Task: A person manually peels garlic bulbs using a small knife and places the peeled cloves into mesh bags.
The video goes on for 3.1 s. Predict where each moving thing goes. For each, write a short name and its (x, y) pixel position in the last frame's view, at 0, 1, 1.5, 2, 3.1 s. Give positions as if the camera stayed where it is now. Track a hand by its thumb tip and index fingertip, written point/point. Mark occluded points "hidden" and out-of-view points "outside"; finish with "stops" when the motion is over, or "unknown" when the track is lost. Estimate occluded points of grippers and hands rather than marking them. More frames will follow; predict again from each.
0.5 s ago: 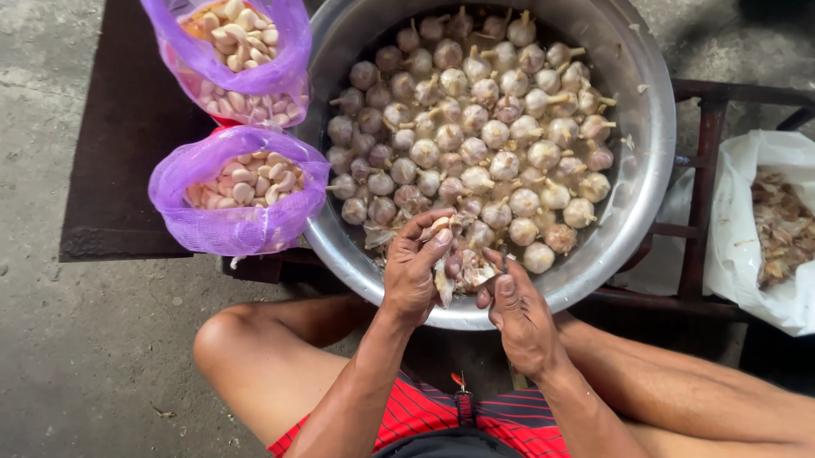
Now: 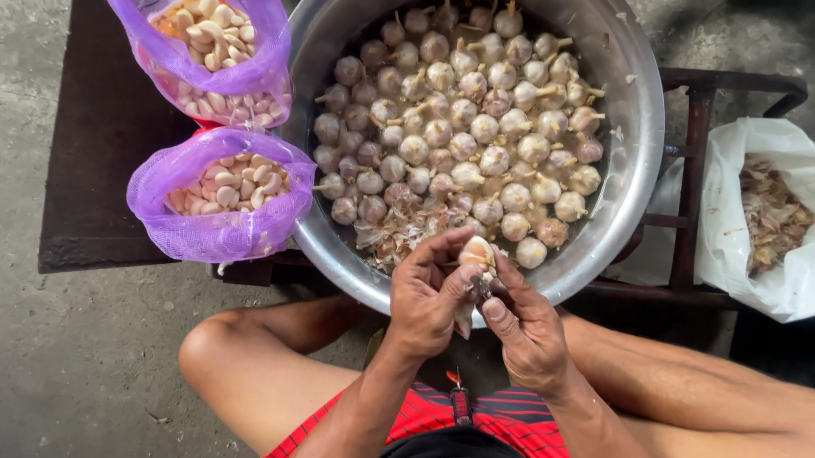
partly peeled garlic bulb: (478, 258) (496, 278) (502, 273) (491, 274) (470, 244)
small knife: (486, 290) (505, 300) (510, 314) (506, 307) (517, 304)
left hand: (474, 267)/(469, 231) (493, 294)/(486, 266) (504, 299)/(490, 273) (494, 296)/(483, 269) (469, 267)/(455, 263)
right hand: (490, 306)/(494, 253) (510, 311)/(510, 284) (516, 299)/(522, 293) (511, 296)/(510, 289) (489, 271)/(484, 264)

